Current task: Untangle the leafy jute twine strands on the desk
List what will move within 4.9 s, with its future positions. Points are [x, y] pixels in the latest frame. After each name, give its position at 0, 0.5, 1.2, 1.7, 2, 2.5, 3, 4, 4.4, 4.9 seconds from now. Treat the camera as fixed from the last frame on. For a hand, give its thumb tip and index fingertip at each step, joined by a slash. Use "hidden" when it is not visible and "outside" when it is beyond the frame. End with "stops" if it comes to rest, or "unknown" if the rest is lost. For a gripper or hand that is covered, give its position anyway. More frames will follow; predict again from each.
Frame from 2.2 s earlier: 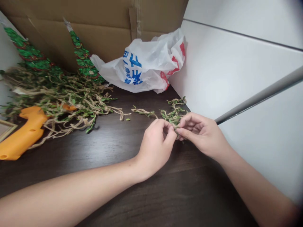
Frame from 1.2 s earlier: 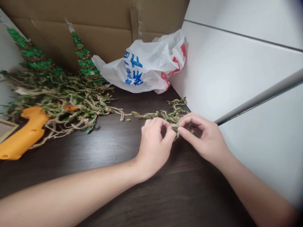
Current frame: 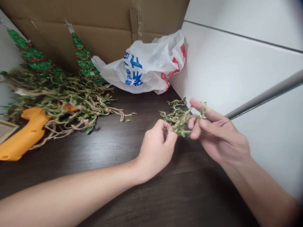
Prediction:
left hand: [172, 129]/[172, 135] [164, 126]/[164, 132] [155, 121]/[158, 124] unknown
right hand: [198, 119]/[189, 103] [195, 116]/[195, 97] [227, 96]/[224, 119] [173, 135]/[173, 133] [167, 138]/[167, 137] [176, 126]/[175, 127] [174, 127]/[175, 126] [172, 127]/[173, 128] [177, 122]/[179, 130] [178, 128]/[189, 138]

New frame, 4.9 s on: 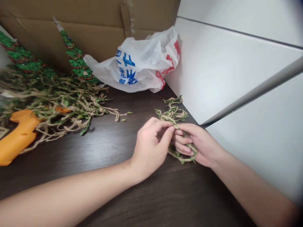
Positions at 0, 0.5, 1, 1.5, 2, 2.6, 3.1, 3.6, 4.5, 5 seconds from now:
left hand: [172, 129]/[176, 128] [170, 127]/[170, 131] [169, 127]/[171, 129] [168, 132]/[169, 135] [169, 132]/[170, 135] [169, 133]/[170, 135] [168, 131]/[169, 134] [170, 130]/[171, 133] [169, 128]/[170, 133] [171, 128]/[171, 137]
right hand: [173, 126]/[184, 136] [173, 126]/[172, 122] [172, 125]/[171, 124] [175, 134]/[174, 134] [172, 134]/[176, 133] [176, 132]/[177, 135] [173, 132]/[177, 133] [174, 132]/[178, 129] [174, 130]/[176, 132] [176, 130]/[181, 131]

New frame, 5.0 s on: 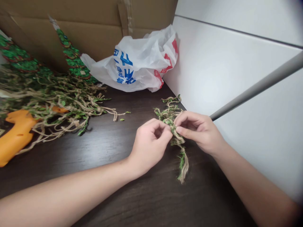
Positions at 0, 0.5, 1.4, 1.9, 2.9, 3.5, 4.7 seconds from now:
left hand: [169, 128]/[169, 137] [165, 127]/[166, 134] [163, 126]/[164, 132] [162, 128]/[164, 133] [155, 118]/[158, 128] [162, 119]/[162, 129] [162, 119]/[162, 130]
right hand: [174, 129]/[179, 131] [174, 129]/[172, 131] [171, 127]/[171, 128] [168, 131]/[172, 132] [159, 144]/[165, 145] [178, 133]/[178, 142] [192, 122]/[194, 141]

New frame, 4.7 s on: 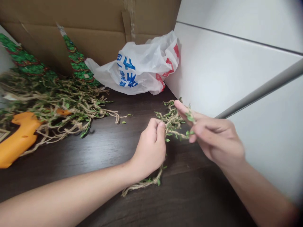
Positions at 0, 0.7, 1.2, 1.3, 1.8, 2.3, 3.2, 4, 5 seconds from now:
left hand: [163, 122]/[163, 133] [163, 123]/[163, 133] [159, 121]/[161, 131] [159, 121]/[160, 130] [163, 123]/[163, 132] [158, 119]/[159, 127] [164, 117]/[160, 121] [164, 126]/[168, 121] [169, 131]/[172, 122]
right hand: [194, 126]/[196, 145] [208, 109]/[212, 107] [185, 123]/[174, 121] [184, 123]/[173, 122] [188, 113]/[188, 120] [196, 109]/[194, 117] [166, 139]/[165, 140] [180, 127]/[181, 113] [174, 130]/[174, 111]

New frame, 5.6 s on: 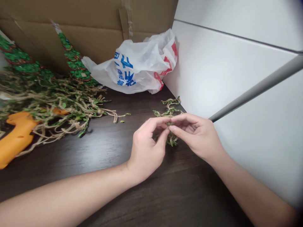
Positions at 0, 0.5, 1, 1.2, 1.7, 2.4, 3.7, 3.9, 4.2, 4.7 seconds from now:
left hand: [169, 130]/[171, 120] [169, 127]/[170, 128] [167, 131]/[168, 134] [167, 134]/[168, 136] [166, 131]/[167, 133] [165, 133]/[166, 136] [165, 125]/[165, 130] [166, 127]/[165, 132] [165, 124]/[163, 129] [163, 125]/[163, 130]
right hand: [169, 127]/[170, 122] [169, 128]/[172, 123] [174, 131]/[172, 132] [175, 132]/[173, 134] [172, 132]/[171, 129] [172, 133]/[171, 133] [170, 130]/[174, 132] [169, 130]/[176, 135] [173, 122]/[176, 127] [174, 124]/[177, 126]

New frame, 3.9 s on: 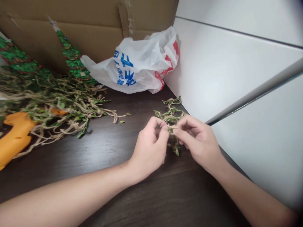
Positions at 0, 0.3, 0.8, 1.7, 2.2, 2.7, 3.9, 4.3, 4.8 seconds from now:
left hand: [167, 127]/[167, 132] [166, 124]/[165, 130] [164, 126]/[164, 130] [171, 130]/[169, 122] [169, 126]/[171, 127] [170, 125]/[169, 125] [169, 125]/[169, 129] [166, 127]/[166, 130] [169, 127]/[171, 126]
right hand: [171, 131]/[178, 136] [175, 122]/[178, 127] [176, 125]/[179, 126] [178, 116]/[180, 117] [177, 131]/[182, 126] [170, 130]/[172, 123] [172, 129]/[173, 131] [172, 132]/[173, 135] [169, 130]/[172, 124]

